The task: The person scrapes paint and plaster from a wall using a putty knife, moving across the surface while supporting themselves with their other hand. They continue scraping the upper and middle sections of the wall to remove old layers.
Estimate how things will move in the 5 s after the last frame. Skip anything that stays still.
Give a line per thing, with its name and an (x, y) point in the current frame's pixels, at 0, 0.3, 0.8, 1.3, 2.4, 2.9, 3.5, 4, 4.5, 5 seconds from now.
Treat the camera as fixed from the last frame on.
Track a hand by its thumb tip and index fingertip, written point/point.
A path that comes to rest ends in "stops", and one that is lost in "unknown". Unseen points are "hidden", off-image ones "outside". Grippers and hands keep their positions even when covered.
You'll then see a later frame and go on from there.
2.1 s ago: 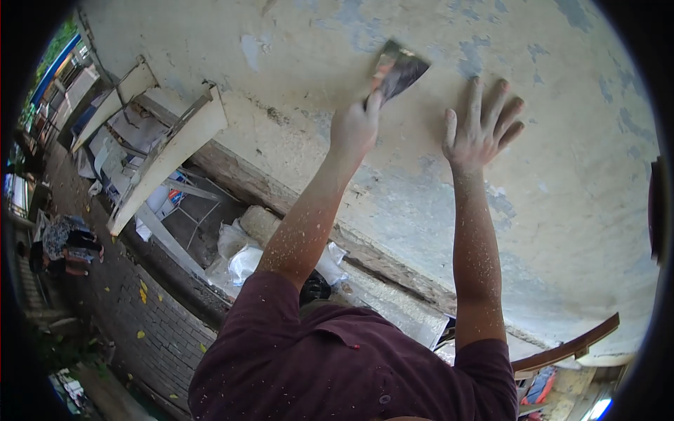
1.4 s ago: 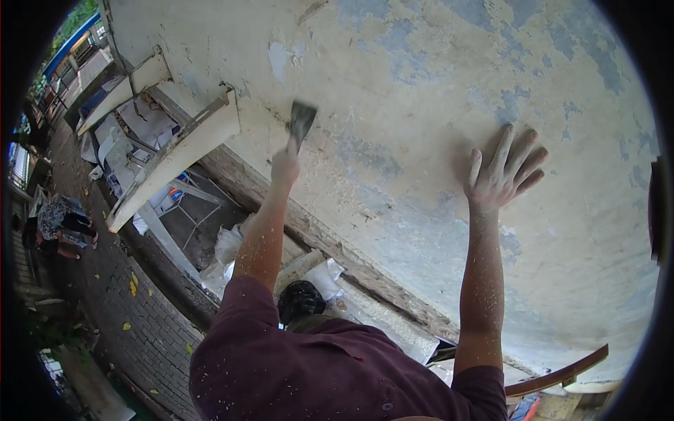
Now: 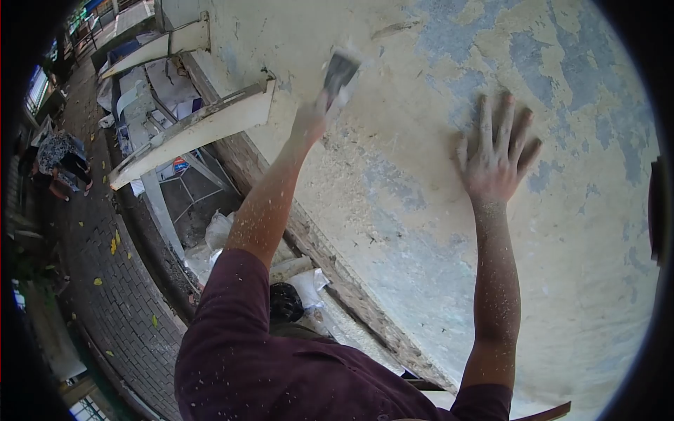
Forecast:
metal putty knife: (337, 78) (316, 81) (325, 55) (316, 97) (335, 85) (329, 151) (321, 144) (333, 105) (336, 99) (329, 102)
left hand: (328, 96)/(325, 101) (302, 105)/(299, 97) (304, 67)/(301, 73) (305, 110)/(304, 108) (323, 112)/(318, 95) (316, 166)/(312, 157) (319, 160)/(304, 162) (328, 129)/(322, 129) (322, 126)/(322, 114) (314, 111)/(309, 120)
right hand: (466, 134)/(483, 98) (462, 132)/(481, 97) (460, 130)/(481, 95) (457, 130)/(479, 95) (511, 185)/(536, 160) (506, 187)/(530, 159) (503, 186)/(528, 159) (502, 183)/(528, 155) (501, 174)/(526, 151) (501, 162)/(535, 150)

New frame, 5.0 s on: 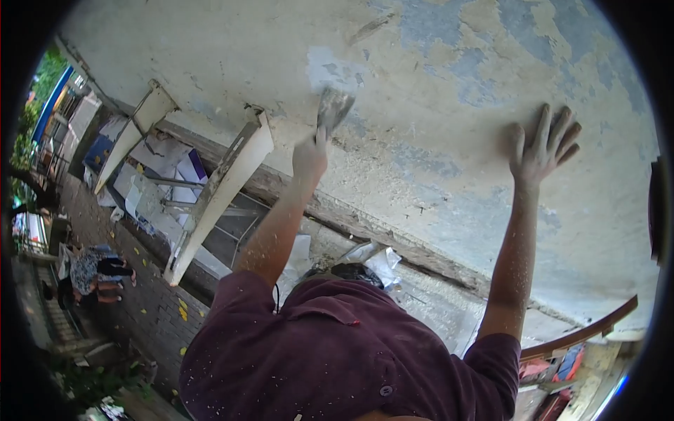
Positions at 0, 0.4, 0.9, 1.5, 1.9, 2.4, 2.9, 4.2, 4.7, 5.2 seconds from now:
metal putty knife: (331, 114) (344, 128) (363, 146) (352, 136) (353, 130) (368, 92) (362, 153) (339, 106) (337, 102) (344, 30)
left hand: (323, 130)/(321, 138) (341, 148)/(343, 162) (359, 167)/(354, 164) (344, 156)/(343, 167) (353, 145)/(349, 151) (366, 115)/(363, 125) (358, 162)/(355, 168) (333, 115)/(328, 128) (331, 116)/(332, 128) (349, 90)/(336, 70)

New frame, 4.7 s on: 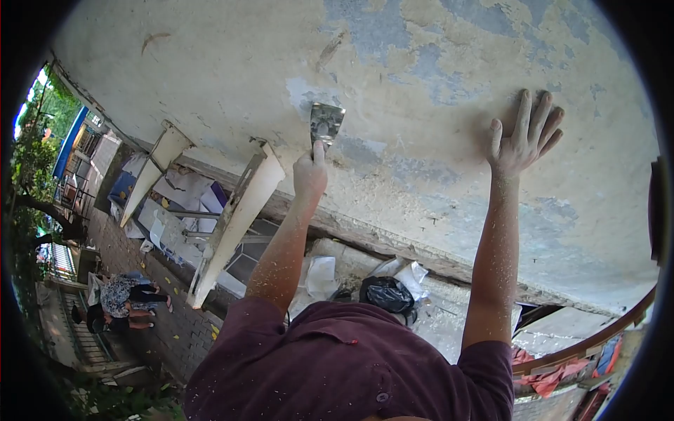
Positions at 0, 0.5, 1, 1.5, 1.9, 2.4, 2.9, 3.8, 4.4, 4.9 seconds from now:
metal putty knife: (324, 126) (311, 58) (334, 119) (334, 117) (326, 49) (331, 127) (343, 105) (352, 129) (373, 145) (392, 154)
left hand: (319, 141)/(326, 152) (326, 115)/(313, 97) (331, 135)/(339, 154) (331, 133)/(340, 153) (331, 99)/(330, 85) (328, 144)/(340, 159) (291, 57)/(279, 28) (288, 60)/(279, 30) (288, 62)/(280, 30) unknown
right hand: (497, 114)/(524, 88) (498, 117)/(523, 89) (498, 118)/(523, 89) (497, 120)/(524, 93) (495, 117)/(524, 91) (364, 179)/(375, 156) (335, 136)/(335, 145) (338, 157)/(334, 163) (363, 168)/(357, 171) (384, 178)/(377, 174)

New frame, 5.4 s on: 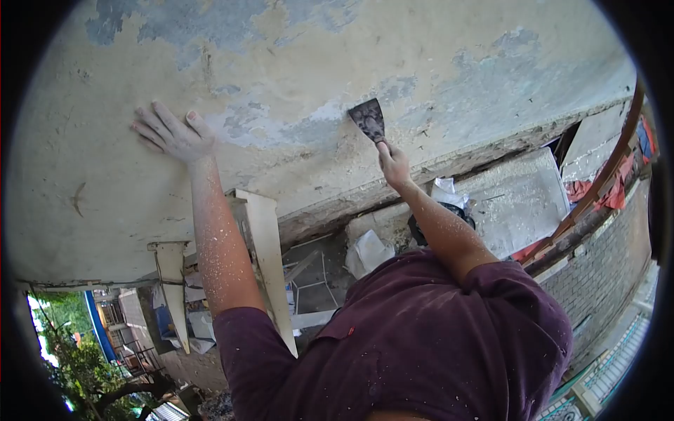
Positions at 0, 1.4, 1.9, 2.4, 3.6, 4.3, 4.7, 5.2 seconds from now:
metal putty knife: (370, 122) (390, 65) (424, 117) (415, 121) (419, 106) (380, 51) (368, 7) (370, 129)
right hand: (371, 136)/(369, 138) (406, 101)/(401, 105) (426, 133)/(420, 145) (423, 139)/(419, 148) (420, 122)/(415, 142) (390, 79)/(387, 86) (377, 49)/(372, 70) (449, 118)/(450, 96)

